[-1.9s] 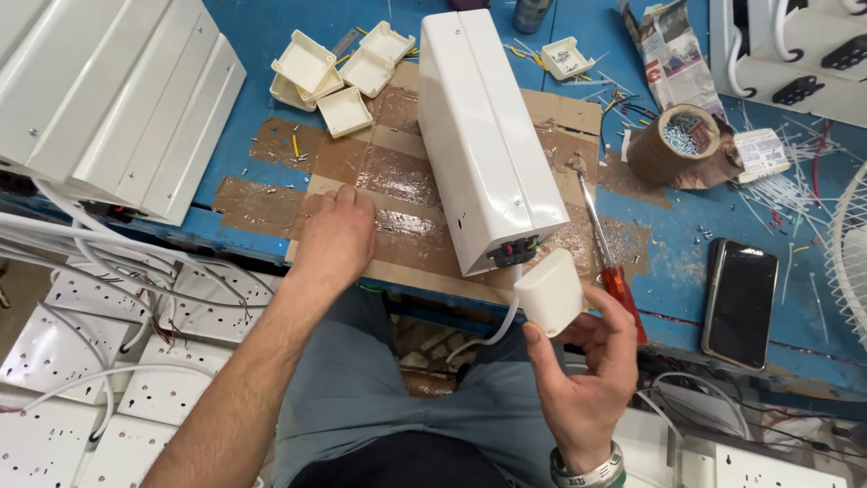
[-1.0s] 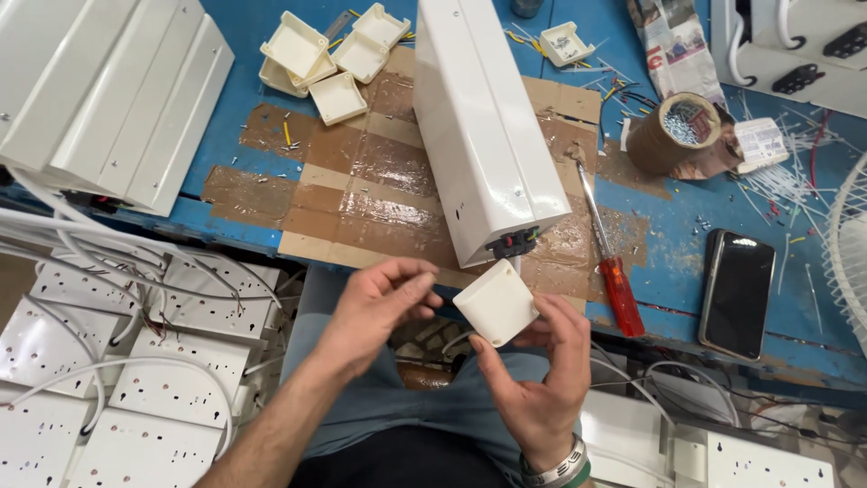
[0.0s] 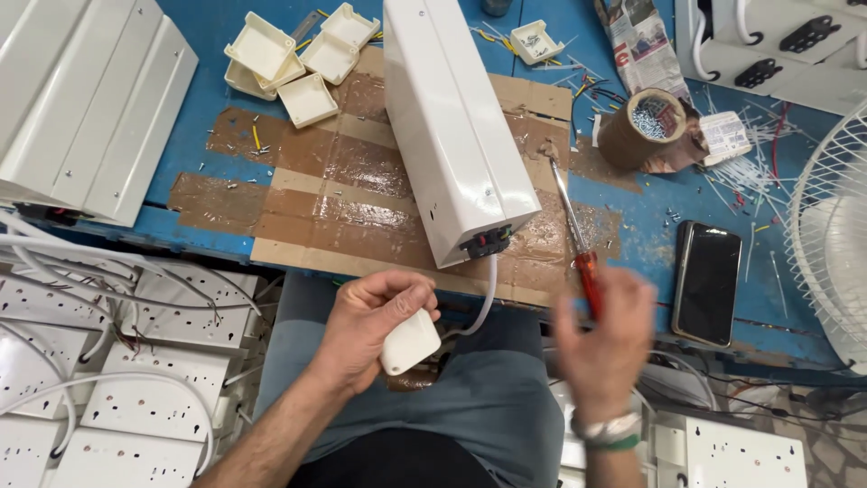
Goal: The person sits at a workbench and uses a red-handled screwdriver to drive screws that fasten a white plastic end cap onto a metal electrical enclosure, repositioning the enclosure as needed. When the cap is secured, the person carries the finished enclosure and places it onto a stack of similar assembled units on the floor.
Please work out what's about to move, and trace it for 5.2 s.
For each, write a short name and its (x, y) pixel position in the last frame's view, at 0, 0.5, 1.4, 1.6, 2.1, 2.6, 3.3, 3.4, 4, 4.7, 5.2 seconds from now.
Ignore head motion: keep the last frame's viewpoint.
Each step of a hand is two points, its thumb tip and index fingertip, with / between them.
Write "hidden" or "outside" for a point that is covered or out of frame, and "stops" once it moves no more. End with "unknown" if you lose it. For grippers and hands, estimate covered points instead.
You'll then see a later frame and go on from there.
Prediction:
white plastic end cap: (410, 342) (375, 331) (325, 285) (323, 286) (325, 295) (355, 427) (301, 268) (299, 263) (315, 274) (426, 268) (487, 259)
red-handled screwdriver: (580, 248) (571, 259) (435, 330) (438, 332) (435, 334) (424, 331) (429, 359) (428, 360) (420, 354) (510, 373) (562, 375)
small silver screw: (392, 281) (384, 274) (335, 226) (338, 229) (341, 229) (351, 228) (344, 255) (347, 261) hidden hidden hidden
left hand: (416, 286)/(427, 290) (369, 273)/(388, 279) (322, 228)/(346, 228) (326, 229)/(348, 228) (343, 242)/(363, 232) (349, 377)/(374, 392) (297, 282)/(317, 277) (304, 285)/(311, 268) (319, 299)/(314, 279) (414, 281)/(423, 268) (479, 272)/(482, 268)
right hand: (554, 292)/(590, 269) (571, 312)/(580, 293) (472, 379)/(474, 334) (473, 380)/(475, 334) (481, 368)/(463, 349) (468, 365)/(452, 347) (465, 408)/(461, 367) (461, 408)/(459, 365) (451, 399)/(454, 355) (529, 424)/(528, 385) (573, 430)/(588, 390)

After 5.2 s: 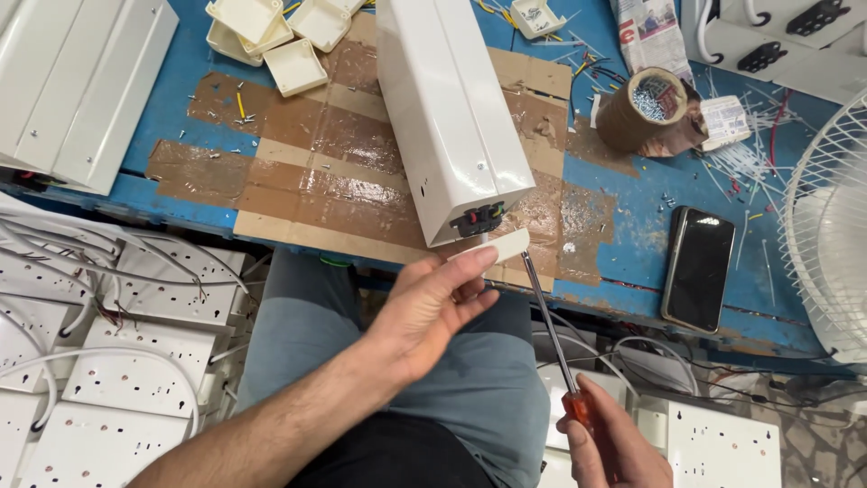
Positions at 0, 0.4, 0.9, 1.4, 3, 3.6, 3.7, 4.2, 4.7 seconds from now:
white plastic end cap: (493, 248) (487, 224) stops
red-handled screwdriver: (564, 369) (558, 352) (554, 346) stops
left hand: (484, 261)/(486, 256) (487, 232)/(487, 244) (490, 234)/(491, 238) (532, 275)/(552, 292) (531, 279)/(550, 293) (534, 273)/(551, 291) (536, 273)/(552, 292) (536, 271)/(552, 289) (530, 267)/(547, 286)
right hand: (570, 422)/(587, 383) (569, 406)/(570, 367) (577, 400)/(562, 366) (563, 412)/(566, 375) (591, 421)/(546, 421) (573, 414)/(563, 395) (576, 405)/(558, 401) (590, 414)/(564, 399) (588, 408)/(557, 392)

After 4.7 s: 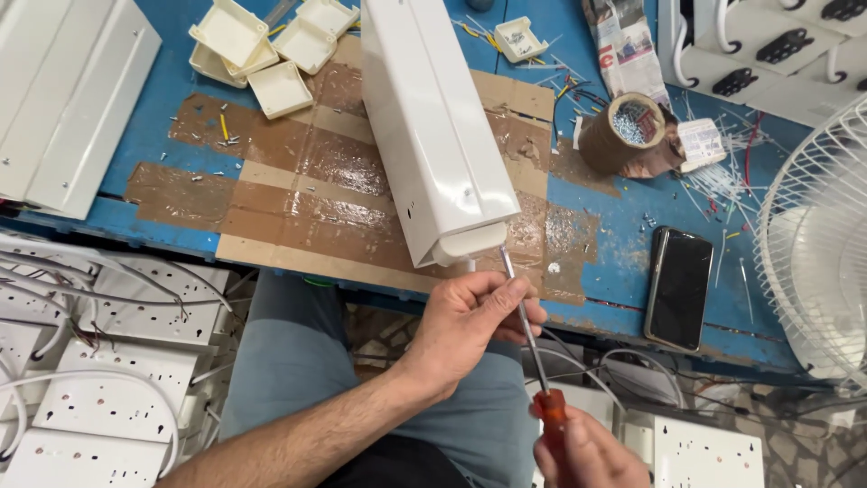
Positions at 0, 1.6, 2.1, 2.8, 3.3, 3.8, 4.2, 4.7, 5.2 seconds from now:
red-handled screwdriver: (538, 366) hidden hidden (467, 385) (448, 361) (442, 365) (441, 367) (448, 364) (490, 403)
small silver screw: hidden hidden hidden hidden (367, 255) (362, 260) (360, 265) (367, 270) (458, 287)
left hand: (516, 284)/(532, 302) (509, 288)/(526, 296) (316, 204)/(316, 194) (327, 174)/(317, 172) (347, 261)/(360, 257) (346, 251)/(362, 259) (345, 254)/(361, 260) (359, 257)/(367, 262) (430, 285)/(454, 285)

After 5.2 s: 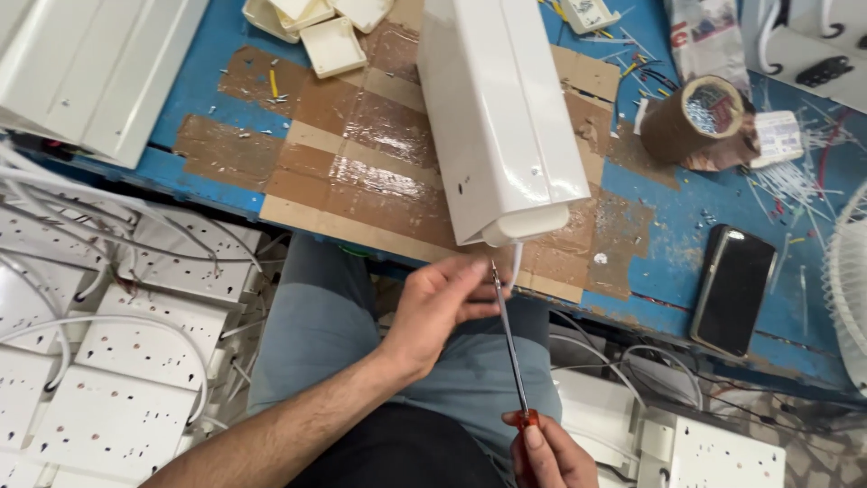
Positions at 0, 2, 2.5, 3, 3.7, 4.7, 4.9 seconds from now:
white plastic end cap: (530, 224) (492, 223) (496, 225) (538, 219) stops
red-handled screwdriver: (519, 386) hidden hidden (560, 362) (525, 366) (515, 363) (516, 360)
small silver screw: (493, 266) hidden hidden (537, 243) hidden hidden hidden
left hand: (475, 264)/(497, 265) (476, 235)/(479, 215) (483, 242)/(490, 226) (496, 274)/(523, 282) (513, 289)/(533, 302) (517, 285)/(528, 304) (518, 283)/(528, 302)

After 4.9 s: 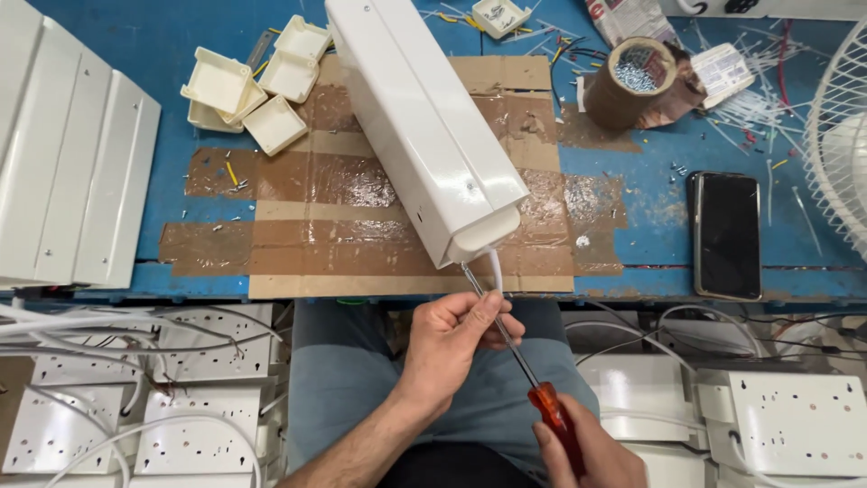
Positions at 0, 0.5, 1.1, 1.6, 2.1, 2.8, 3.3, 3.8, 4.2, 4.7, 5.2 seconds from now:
red-handled screwdriver: (524, 369) (518, 375) (513, 377) (505, 382) (513, 372) (498, 376) (503, 377) (528, 380) (566, 354) stops
left hand: (489, 298)/(507, 312) (482, 293)/(501, 313) (473, 286)/(497, 306) (471, 287)/(495, 305) (470, 283)/(492, 302) (465, 288)/(487, 307) (468, 292)/(486, 307) (500, 307)/(522, 317) (519, 268)/(546, 282) (520, 265)/(543, 280) (516, 260)/(538, 277)
right hand: (551, 419)/(532, 418) (568, 417)/(539, 408) (550, 418)/(514, 439) (530, 431)/(509, 416) (537, 420)/(504, 408) (547, 423)/(519, 414) (536, 419)/(509, 420) (548, 436)/(539, 430) (587, 419)/(587, 390) (612, 407)/(585, 390) (576, 419)/(591, 368)

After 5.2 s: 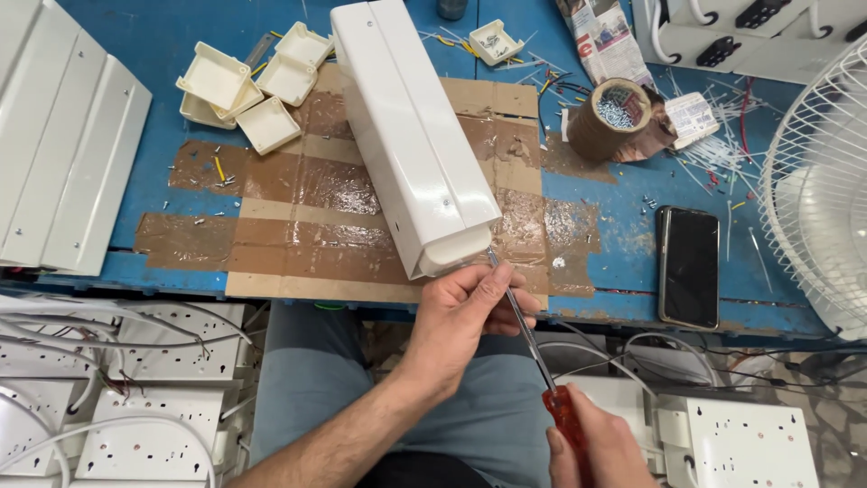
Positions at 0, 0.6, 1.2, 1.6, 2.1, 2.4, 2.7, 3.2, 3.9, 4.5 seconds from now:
red-handled screwdriver: (540, 366) (543, 368) (542, 365) (571, 355) (565, 370) (509, 376) (509, 380) (507, 370) (503, 377) (517, 392)
left hand: (500, 273)/(521, 292) (452, 34)/outside (421, 34)/(404, 3) (413, 29)/outside (412, 28)/outside (410, 28)/(390, 1) (410, 28)/(386, 3) (410, 26)/(386, 15) (411, 26)/(390, 24) (403, 22)/outside
right hand: (547, 435)/(565, 386) (552, 420)/(574, 392) (568, 414)/(540, 390) (591, 394)/(593, 364) (592, 420)/(589, 383) (525, 422)/(530, 388) (525, 423)/(531, 392) (520, 413)/(533, 394) (525, 402)/(518, 397) (558, 401)/(532, 406)

